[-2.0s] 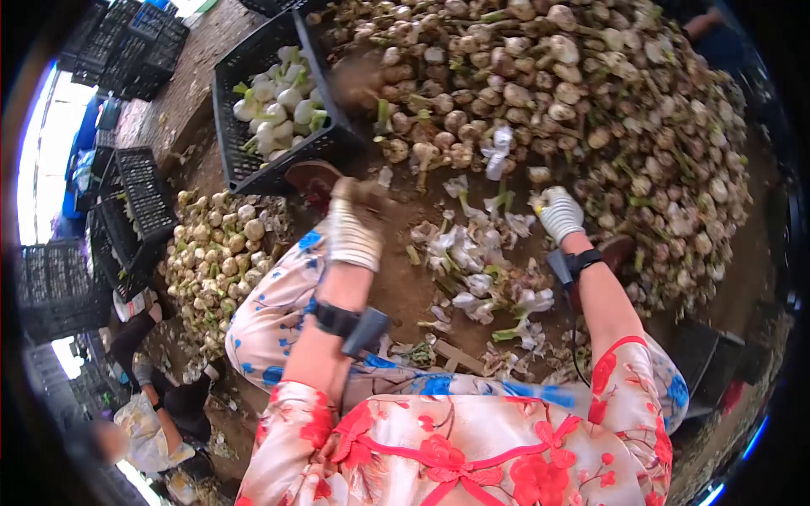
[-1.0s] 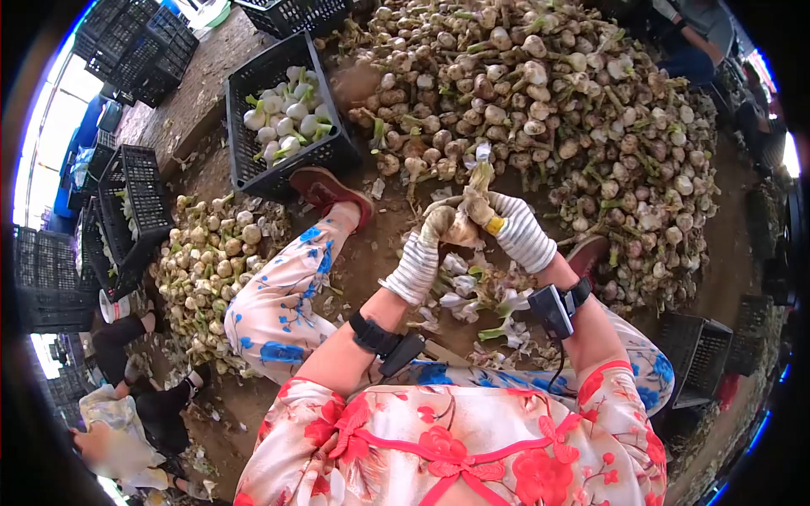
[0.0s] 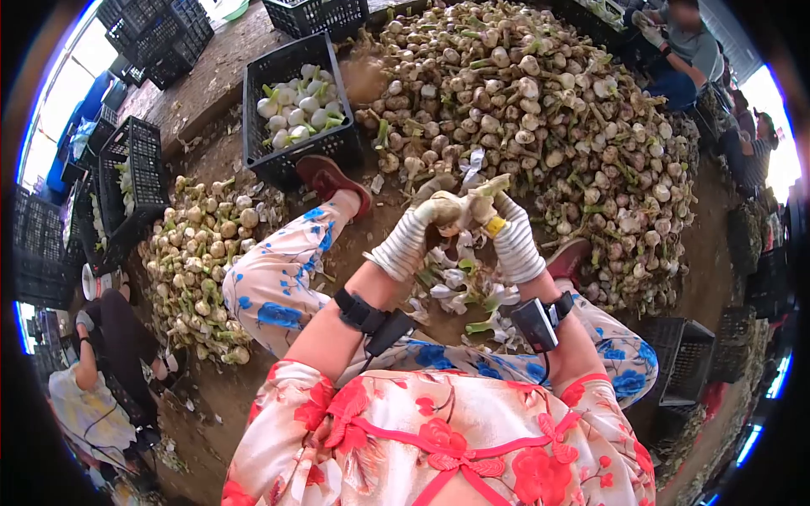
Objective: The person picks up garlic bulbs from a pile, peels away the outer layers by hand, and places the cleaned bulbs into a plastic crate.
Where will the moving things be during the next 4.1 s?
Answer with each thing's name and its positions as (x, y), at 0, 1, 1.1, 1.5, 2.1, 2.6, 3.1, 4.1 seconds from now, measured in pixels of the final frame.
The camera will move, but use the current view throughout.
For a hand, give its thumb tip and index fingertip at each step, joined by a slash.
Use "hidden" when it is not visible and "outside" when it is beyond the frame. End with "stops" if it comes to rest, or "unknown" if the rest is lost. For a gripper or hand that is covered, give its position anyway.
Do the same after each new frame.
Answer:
garlic bulb with green stalk: (456, 214) (444, 193) (447, 197) (446, 200) (440, 197) (442, 207) (426, 202) (409, 204)
small yellow-handled knife: (494, 225) (494, 207) (499, 211) (502, 216) (491, 204) (476, 223) (471, 233) hidden
left hand: (445, 201)/(464, 197) (456, 211)/(446, 175) (462, 218)/(445, 178) (456, 216)/(445, 184) (437, 186)/(441, 180) (437, 185)/(441, 177) (406, 167)/(417, 168) (396, 176)/(406, 182)
right hand: (478, 205)/(472, 192) (482, 190)/(486, 180) (476, 194)/(472, 190) (481, 201)/(486, 190) (483, 182)/(487, 186) (461, 205)/(467, 194) (458, 212)/(464, 188) (456, 262)/(458, 257)

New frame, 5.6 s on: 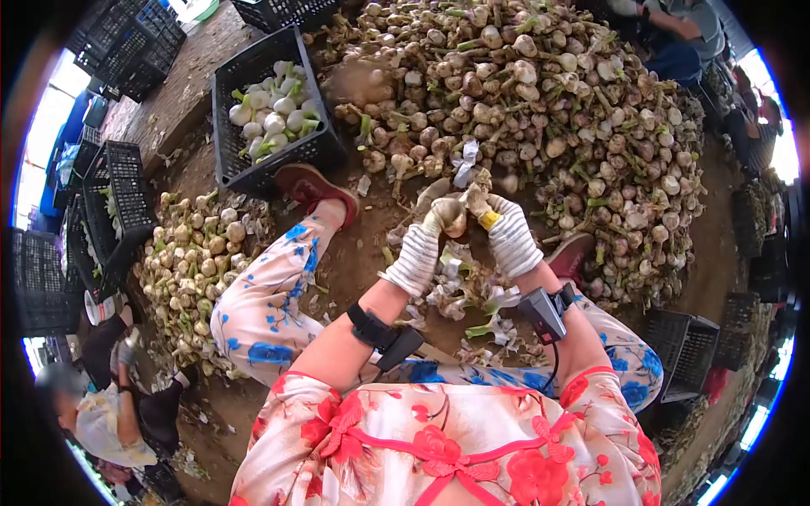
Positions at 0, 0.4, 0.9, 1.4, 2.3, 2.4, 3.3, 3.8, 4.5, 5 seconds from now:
garlic bulb with green stalk: (454, 218) (438, 216) (446, 211) (442, 233) (437, 233) (427, 235) (332, 178) hidden hidden hidden
garlic bulb with green stalk: hidden hidden hidden hidden hidden hidden (437, 224) (435, 223) (443, 239) (440, 244)
small yellow-handled knife: (487, 219) (485, 239) (488, 242) (500, 252) (488, 262) (466, 278) (481, 272) (481, 262) (481, 239) (481, 262)
left hand: (451, 206)/(447, 182) (457, 229)/(445, 206) (455, 228)/(431, 196) (425, 237)/(443, 210) (428, 231)/(440, 215) (424, 222)/(433, 211) (297, 160)/(325, 157) (391, 202)/(390, 202) (432, 227)/(447, 225) (455, 262)/(446, 224)
right hand: (474, 196)/(466, 205) (473, 217)/(471, 205) (479, 224)/(475, 214) (486, 228)/(471, 221) (469, 245)/(467, 227) (447, 259)/(448, 238) (482, 269)/(486, 267) (437, 223)/(434, 218) (465, 221)/(457, 221) (463, 249)/(455, 239)

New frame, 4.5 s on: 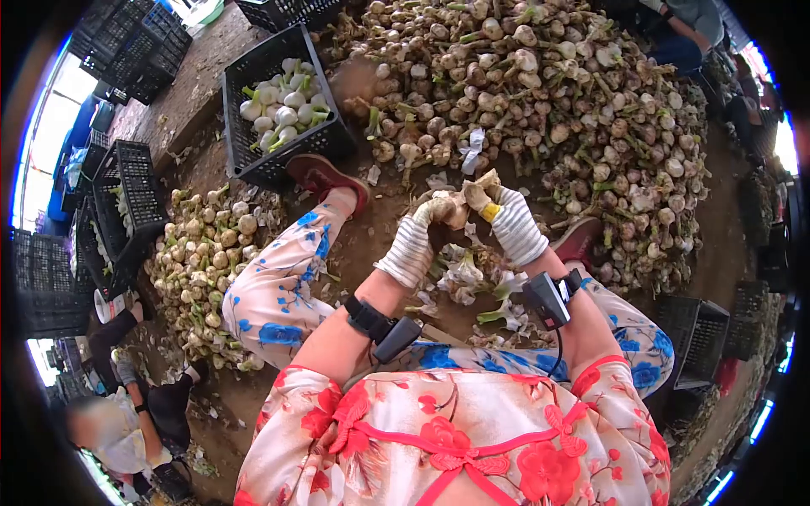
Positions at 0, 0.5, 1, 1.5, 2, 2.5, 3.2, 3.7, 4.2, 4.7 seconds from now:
garlic bulb with green stalk: (452, 211) (449, 214) (448, 235) (445, 210) (455, 213) (447, 204) (445, 202) (423, 194) (417, 189) (275, 104)
small yellow-handled knife: (489, 211) (489, 233) (485, 231) (482, 230) (514, 205) (501, 226) (474, 246) (486, 243) (462, 234) (513, 230)
left hand: (441, 201)/(455, 199) (464, 231)/(454, 196) (437, 211)/(463, 217) (460, 217)/(436, 187) (467, 234)/(465, 191) (423, 202)/(438, 193) (433, 189)/(434, 181) (403, 181)/(424, 177) (392, 167)/(411, 172) (276, 132)/(299, 128)
right hand: (472, 193)/(465, 195) (471, 219)/(464, 211) (488, 228)/(477, 218) (469, 213)/(467, 203) (494, 189)/(490, 176) (485, 204)/(479, 200) (463, 230)/(474, 201) (473, 235)/(479, 230) (453, 218)/(454, 212) (509, 227)/(517, 216)

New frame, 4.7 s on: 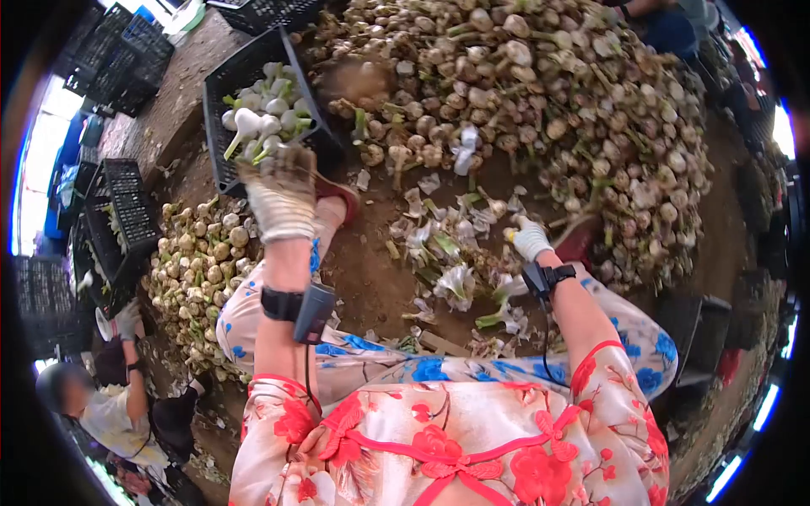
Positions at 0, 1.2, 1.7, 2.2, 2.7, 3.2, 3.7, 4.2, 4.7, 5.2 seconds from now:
garlic bulb with green stalk: hidden (443, 232) (433, 233) (423, 233) (409, 234) (435, 235) (403, 207) hidden hidden hidden
small yellow-handled knife: (510, 234) (482, 233) (482, 248) (469, 260) (465, 260) (478, 261) (477, 265) (476, 266) (439, 153) (486, 221)
left hand: (250, 154)/(275, 147) (426, 220)/(444, 211) (445, 235)/(435, 208) (432, 241)/(419, 211) (414, 223)/(416, 208) (412, 214)/(421, 208) (378, 196)/(400, 191) (378, 212)/(373, 199) (383, 210)/(388, 208) (416, 222)/(399, 209)
right hand: (505, 231)/(513, 218) (458, 215)/(449, 214) (462, 229)/(454, 224) (455, 238)/(453, 226) (448, 246)/(443, 239) (452, 256)/(452, 212) (457, 274)/(450, 243) (464, 266)/(463, 266) (424, 143)/(419, 157) (483, 217)/(494, 199)

